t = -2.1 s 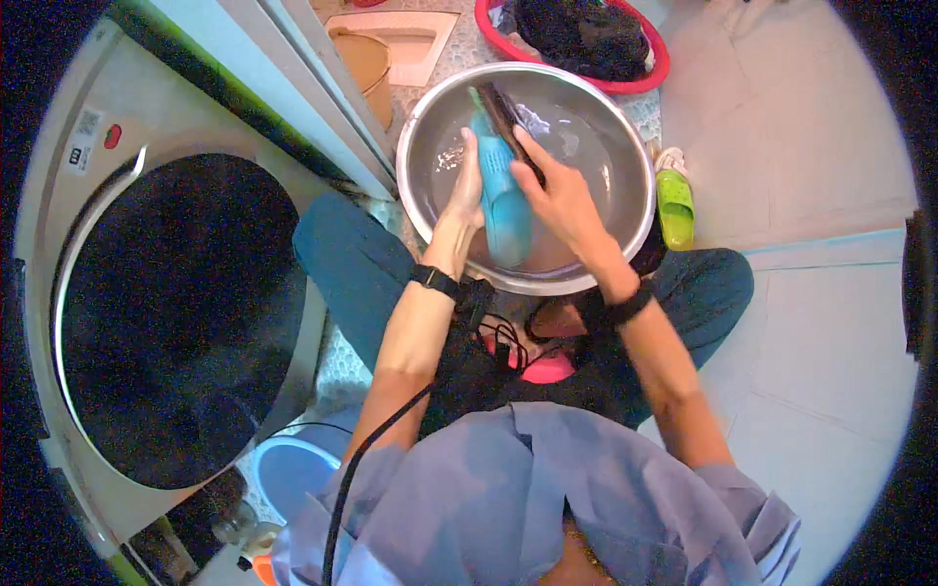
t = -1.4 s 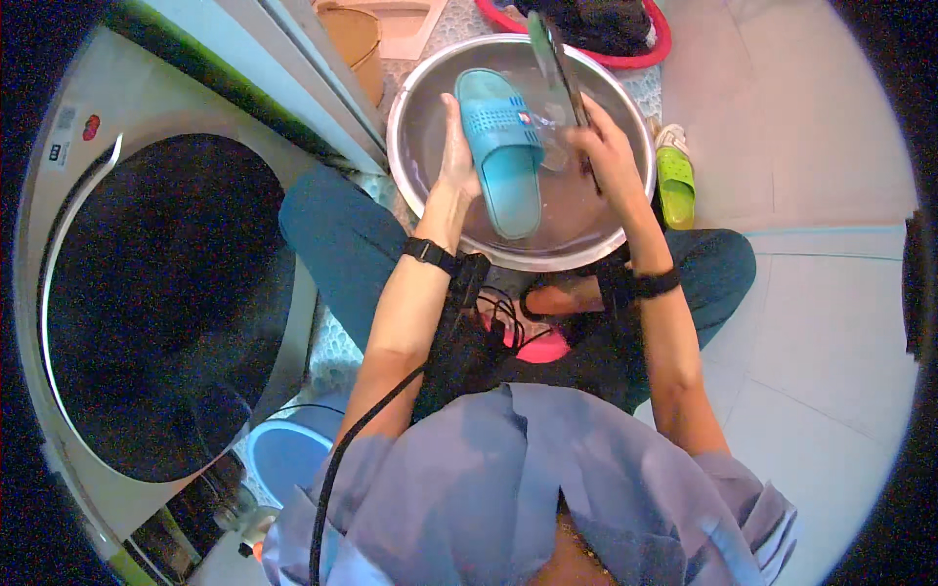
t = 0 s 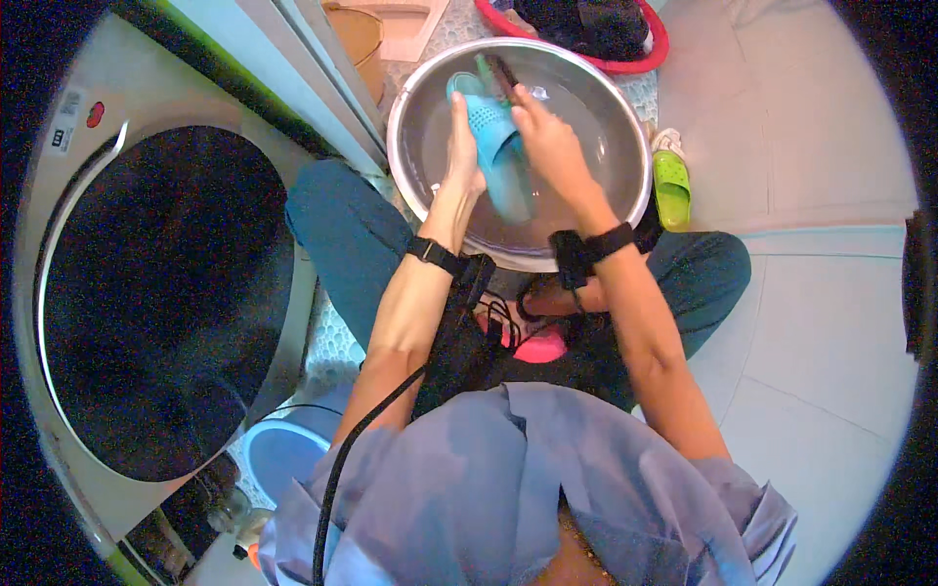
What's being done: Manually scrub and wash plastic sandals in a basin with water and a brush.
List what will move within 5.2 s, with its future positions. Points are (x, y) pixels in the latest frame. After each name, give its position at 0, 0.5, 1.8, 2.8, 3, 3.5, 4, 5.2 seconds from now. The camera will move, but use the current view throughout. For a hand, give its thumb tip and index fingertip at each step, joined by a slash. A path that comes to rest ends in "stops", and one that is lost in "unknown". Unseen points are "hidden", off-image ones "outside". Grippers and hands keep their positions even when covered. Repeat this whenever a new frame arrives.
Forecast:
blue plastic sandal: (492, 145) (506, 151) (499, 149) (470, 139) (465, 130) (451, 143) (470, 150) (499, 186)
wooden scrub brush with green bristles: (509, 91) (543, 100) (473, 141) (528, 150) (513, 144) (514, 138) (513, 98) (541, 157)
left hand: (450, 94)/(497, 96) (454, 101)/(496, 109) (451, 115)/(497, 104) (444, 100)/(465, 88) (457, 102)/(468, 95) (463, 116)/(467, 117) (480, 122)/(489, 124) (471, 166)/(471, 169)
right hand: (516, 116)/(520, 90) (535, 145)/(544, 126) (488, 175)/(481, 138) (547, 193)/(544, 156) (540, 186)/(533, 148) (526, 175)/(518, 146) (525, 112)/(523, 93) (525, 179)/(531, 180)

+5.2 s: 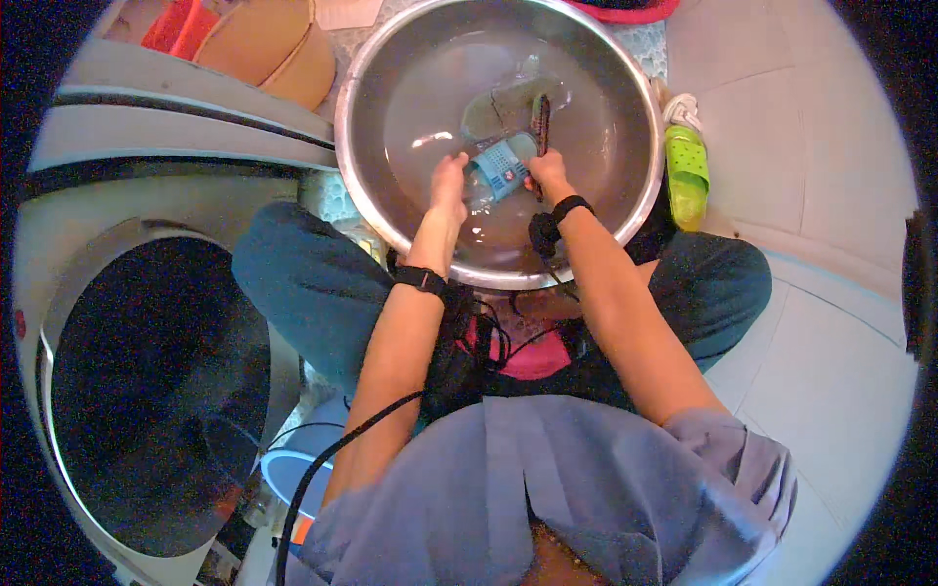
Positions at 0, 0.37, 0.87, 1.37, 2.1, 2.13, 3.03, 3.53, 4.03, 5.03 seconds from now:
blue plastic sandal: (494, 171) (495, 171) (453, 131) (432, 116) (460, 125) (455, 124) (433, 105) (437, 94) (440, 85) (454, 76)
wooden scrub brush with green bristles: (542, 135) (541, 139) (527, 152) (522, 155) (508, 154) (503, 154) (511, 158) (489, 150) (469, 134) (481, 140)
left hand: (459, 151)/(460, 154) (470, 163)/(469, 168) (430, 122)/(474, 118) (393, 100)/(441, 82) (431, 96)/(480, 92) (419, 96)/(469, 90) (415, 75)/(457, 74) (413, 79)/(446, 73) (421, 79)/(461, 77) (421, 73)/(477, 59)
right hand: (524, 162)/(531, 162) (530, 160)/(535, 161) (499, 149)/(499, 150) (540, 182)/(539, 148) (512, 163)/(511, 132) (509, 173)/(507, 141) (526, 182)/(519, 148) (515, 204)/(503, 161) (497, 173)/(488, 135) (496, 175)/(493, 136)

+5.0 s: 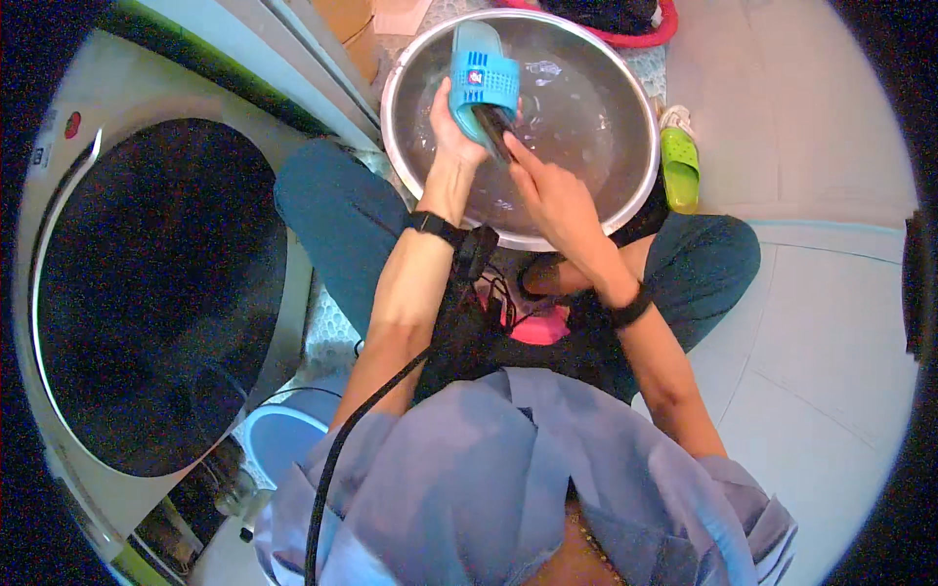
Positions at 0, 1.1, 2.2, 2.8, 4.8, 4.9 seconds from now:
blue plastic sandal: (481, 85) (474, 74) (505, 83) (508, 80) (503, 89) (501, 89)
wooden scrub brush with green bristles: (503, 139) (492, 136) (532, 123) (529, 142) (584, 138) (583, 124)
left hand: (453, 81)/(500, 71) (442, 72)/(493, 67) (472, 73)/(507, 65) (463, 74)/(512, 66) (487, 87)/(508, 85) (489, 89)/(509, 87)
right hand: (515, 169)/(513, 137) (507, 157)/(504, 128) (535, 133)/(535, 108) (545, 164)/(538, 135) (585, 171)/(584, 134) (594, 158)/(594, 122)

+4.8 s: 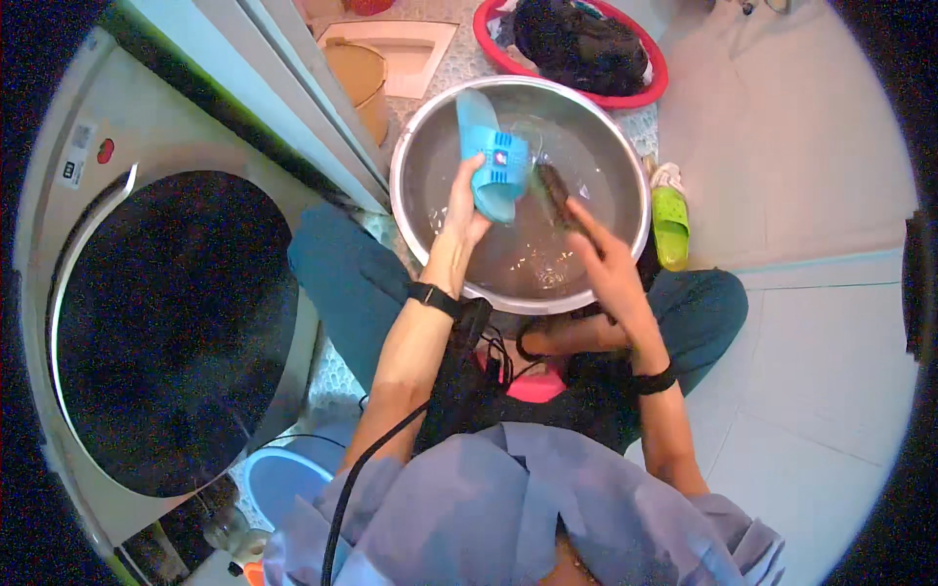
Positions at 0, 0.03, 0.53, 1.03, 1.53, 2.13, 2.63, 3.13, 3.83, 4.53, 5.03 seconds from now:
blue plastic sandal: (490, 157) (488, 157) (516, 165) (525, 175) (541, 184) (533, 206) (520, 184) (484, 202) (460, 172) (513, 222) (502, 242)
wooden scrub brush with green bristles: (563, 204) (562, 190) (550, 142) (541, 153) (579, 123) (575, 183) (558, 165) (525, 195) (547, 190) (545, 205) (535, 208)
left hand: (474, 156)/(495, 152) (476, 158)/(496, 155) (494, 165)/(519, 162) (528, 195)/(526, 167) (539, 206)/(530, 166) (556, 205)/(536, 167) (534, 183)/(508, 141) (456, 160)/(458, 165) (437, 151)/(447, 140) (449, 194)/(446, 198) (463, 199)/(456, 193)
right hand: (564, 235)/(563, 199) (572, 223)/(572, 187) (559, 149)/(552, 125) (560, 185)/(555, 156) (587, 139)/(586, 115) (583, 189)/(571, 164) (561, 175)/(559, 145) (531, 216)/(533, 189) (519, 181)/(527, 191) (523, 221)/(533, 226) (523, 214)/(528, 224)

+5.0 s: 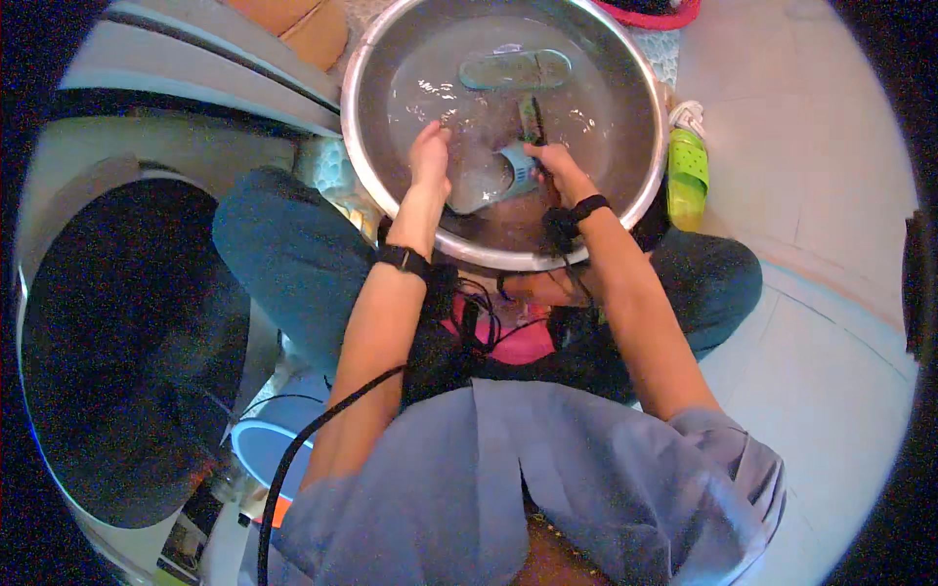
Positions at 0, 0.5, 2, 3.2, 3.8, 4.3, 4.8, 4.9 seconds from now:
blue plastic sandal: (495, 177) (535, 161) (481, 86) (486, 109) (459, 115) (461, 108) (477, 108) (477, 115)
wooden scrub brush with green bristles: (536, 139) (591, 120) (487, 74) (469, 61) (494, 134) (530, 150) (579, 65) (598, 107)
left hand: (448, 127)/(440, 120) (517, 126)/(562, 146) (408, 48)/(487, 44) (423, 57)/(505, 66) (378, 79)/(461, 69) (388, 63)/(470, 56) (406, 55)/(482, 56) (402, 63)/(478, 59)
right hand: (522, 145)/(527, 157) (570, 113)/(571, 129) (507, 119)/(505, 97) (479, 132)/(481, 107) (493, 175)/(487, 135) (554, 203)/(549, 145) (580, 68)/(577, 48) (586, 107)/(582, 108)

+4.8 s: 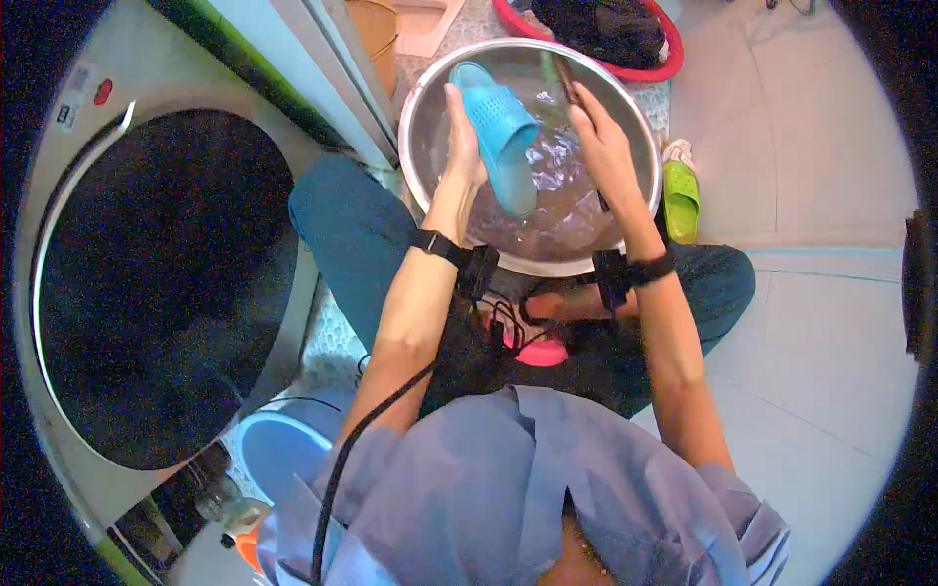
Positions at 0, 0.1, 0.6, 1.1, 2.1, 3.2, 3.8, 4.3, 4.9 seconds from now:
blue plastic sandal: (497, 135) (496, 140) (522, 150) (542, 142) (509, 143) (466, 142) (519, 151) (526, 170) (523, 171)
wooden scrub brush with green bristles: (576, 105) (590, 139) (569, 170) (584, 180) (524, 119) (516, 207) (528, 137) (549, 119) (512, 147)
left hand: (446, 88)/(504, 94) (442, 94)/(500, 96) (521, 103)/(506, 102) (539, 135)/(540, 127) (486, 112)/(506, 119) (445, 120)/(458, 125) (513, 139)/(498, 110) (529, 159)/(524, 124) (523, 161)/(516, 129)
right hand: (575, 108)/(577, 92) (579, 139)/(579, 140) (554, 144)/(553, 150) (578, 144)/(568, 147) (518, 137)/(521, 103) (510, 224)/(508, 187) (528, 149)/(526, 119) (543, 133)/(547, 107) (523, 156)/(523, 125)

